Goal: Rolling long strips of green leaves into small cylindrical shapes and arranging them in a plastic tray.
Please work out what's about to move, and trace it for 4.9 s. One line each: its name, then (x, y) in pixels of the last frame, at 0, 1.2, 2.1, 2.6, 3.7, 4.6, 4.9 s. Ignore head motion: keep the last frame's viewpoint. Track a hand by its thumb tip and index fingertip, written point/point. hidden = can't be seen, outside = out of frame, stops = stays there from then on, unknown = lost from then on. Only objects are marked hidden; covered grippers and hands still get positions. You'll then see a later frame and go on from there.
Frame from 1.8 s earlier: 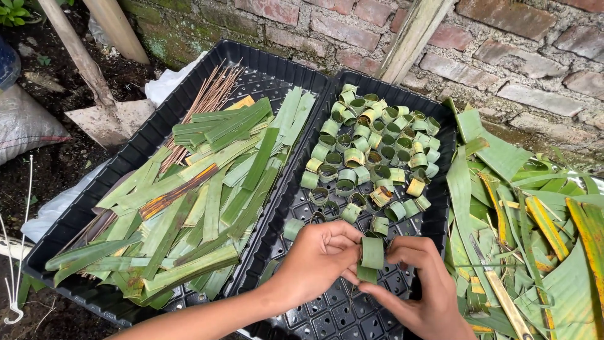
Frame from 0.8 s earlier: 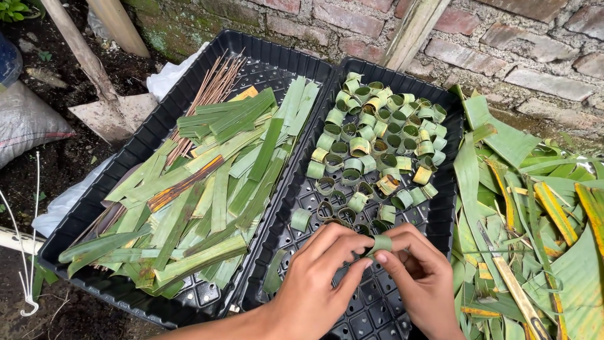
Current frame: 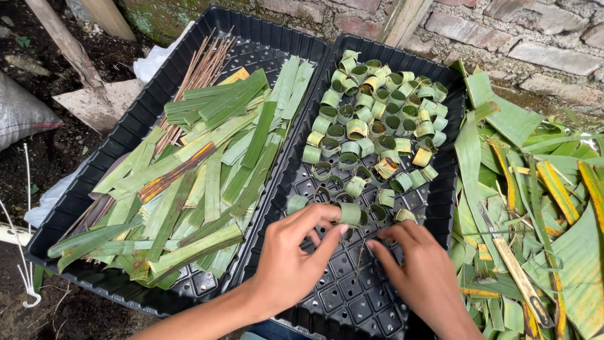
green leaf strip for rolling: (350, 214) (340, 221) (364, 215) (366, 219) (362, 231) (363, 227) (356, 217)
thin pinning stick: (360, 259) (361, 239) hidden hidden hidden (444, 253) (445, 257)
left hand: (341, 231)/(346, 224) (337, 229)/(341, 220) (360, 230)/(359, 223) (358, 238)/(367, 232) (358, 229)/(364, 237) (359, 230)/(364, 231) (350, 225)/(355, 224)
right hand: (370, 245)/(380, 240) (372, 246)/(372, 249) (372, 232)/(373, 241) (373, 236)/(373, 240) (371, 240)/(369, 249) (372, 236)/(374, 253) (370, 246)/(371, 253)

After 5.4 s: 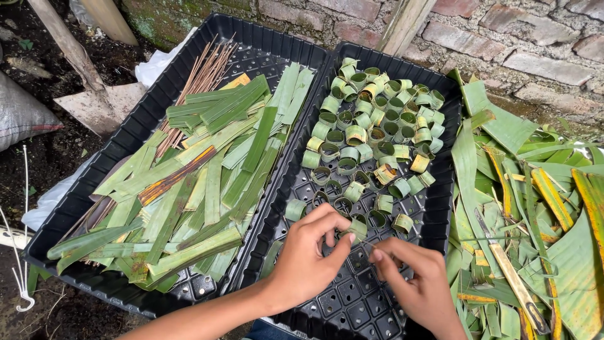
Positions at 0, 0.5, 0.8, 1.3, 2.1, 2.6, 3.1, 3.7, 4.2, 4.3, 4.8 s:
green leaf strip for rolling: (356, 230) (341, 235) stops
green leaf strip for rolling: (236, 103) (236, 103) (236, 103) (236, 103) (236, 103) (236, 103) (236, 103) (229, 118) (237, 126) (236, 122) (275, 127)
thin pinning stick: (444, 268) (461, 269) (452, 271) hidden hidden hidden hidden hidden hidden hidden hidden
left hand: (351, 237)/(355, 238) (326, 212)/(337, 192) (305, 221)/(310, 206) (324, 240)/(346, 202) (213, 188)/(216, 164) (178, 186)/(178, 170) (173, 188)/(183, 177) (208, 126)/(218, 119) (217, 129)/(231, 129) (212, 128)/(224, 125) (267, 133)/(273, 140)
right hand: (373, 253)/(371, 270) (378, 252)/(366, 236) (367, 253)/(364, 266) (356, 218)/(348, 232) (277, 202)/(273, 193) (228, 165)/(224, 148) (218, 144)/(214, 134) (232, 115)/(226, 115) (239, 123)/(243, 127) (243, 118)/(244, 122) (267, 167)/(256, 178)

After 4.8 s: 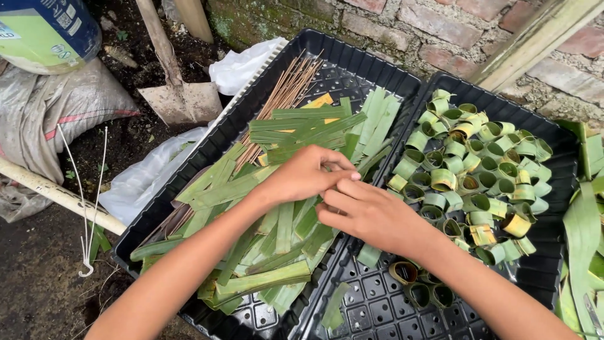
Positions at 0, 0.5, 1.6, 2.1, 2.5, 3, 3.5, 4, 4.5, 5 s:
green leaf strip for rolling: (363, 166) (346, 155) (566, 321) (532, 316) (528, 311) (537, 308) (532, 305) (556, 307) (513, 270) (520, 277)
left hand: (359, 175)/(359, 180) (336, 159)/(346, 167) (555, 321)/(569, 317) (520, 294)/(544, 298) (531, 298)/(549, 291) (535, 313)/(561, 307) (532, 299)/(560, 308) outside/(574, 325) (510, 279)/(507, 271) (526, 301)/(525, 296)
right hand: (346, 206)/(335, 217) (380, 190)/(373, 166) (589, 332)/(591, 302) (543, 330)/(557, 318) outside/(551, 317) (531, 313)/(534, 315) (525, 317)/(531, 326) (551, 311)/(552, 328) (568, 316)/(532, 302) (529, 307)/(516, 304)

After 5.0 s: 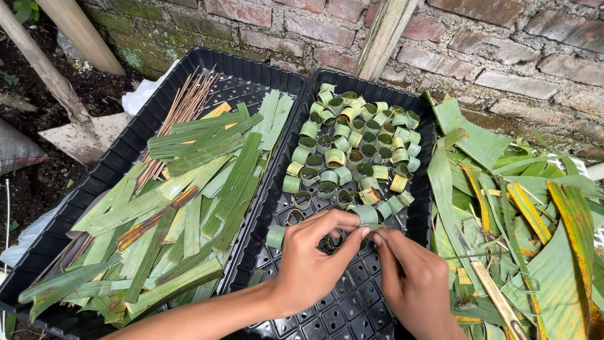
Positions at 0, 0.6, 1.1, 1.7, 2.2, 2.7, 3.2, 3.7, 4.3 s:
green leaf strip for rolling: (365, 216) (364, 219) (373, 230) (373, 218) (373, 232) (370, 233) (369, 226) (377, 242) (374, 233)
thin pinning stick: (444, 256) (442, 259) (450, 257) (460, 254) (454, 255) (450, 254) (451, 256) (457, 256) (465, 256)
left hand: (363, 232)/(362, 229) (363, 234)/(361, 233) (367, 244)/(369, 241) (361, 227)/(372, 220) (366, 236)/(374, 233) (365, 240)/(370, 237) (366, 237)/(371, 232) (377, 250)/(382, 248) (377, 242)/(375, 243)
right hand: (380, 240)/(374, 241) (377, 240)/(379, 258) (379, 249)/(378, 271) (388, 234)/(378, 248) (386, 244)/(379, 265) (378, 246)/(372, 267) (380, 245)/(373, 257) (387, 245)/(392, 271) (392, 242)/(396, 237)

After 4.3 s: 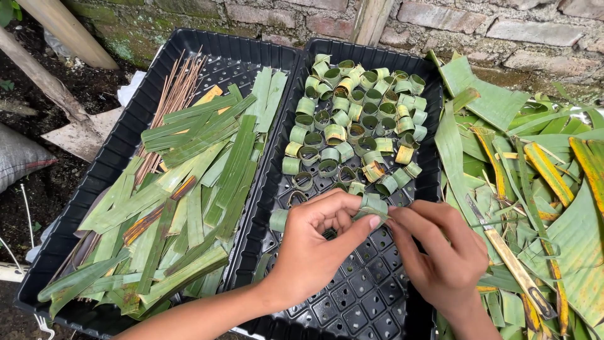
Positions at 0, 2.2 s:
left hand: (375, 219)/(373, 220) (160, 319)/(176, 319)

